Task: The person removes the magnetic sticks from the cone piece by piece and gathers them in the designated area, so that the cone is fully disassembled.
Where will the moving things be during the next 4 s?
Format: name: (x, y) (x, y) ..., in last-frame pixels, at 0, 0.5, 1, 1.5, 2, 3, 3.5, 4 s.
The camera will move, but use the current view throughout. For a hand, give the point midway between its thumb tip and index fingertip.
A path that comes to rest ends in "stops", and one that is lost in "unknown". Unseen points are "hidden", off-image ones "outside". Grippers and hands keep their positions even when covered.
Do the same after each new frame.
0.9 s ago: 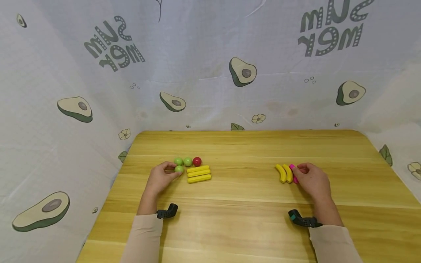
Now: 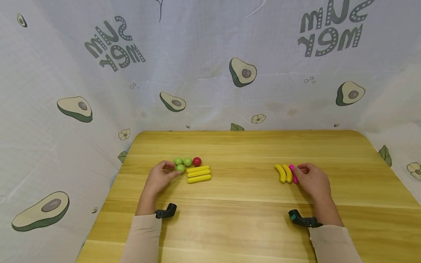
yellow straight magnetic stick: (198, 169) (198, 169) (199, 170) (201, 167) (207, 165) (202, 169) stops
left hand: (184, 170) (188, 170) (191, 170) (193, 165) (188, 166) (184, 168) stops
right hand: (306, 169) (306, 169) (299, 164) (223, 168) (215, 167) (213, 162) (219, 164) (235, 169)

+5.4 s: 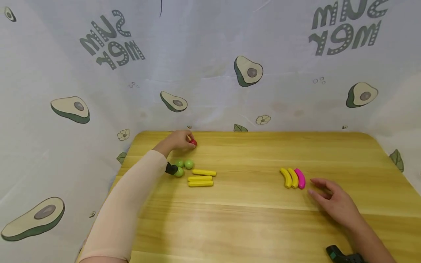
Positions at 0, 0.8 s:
red ball: (193, 143) (185, 155)
left hand: (201, 145) (195, 155)

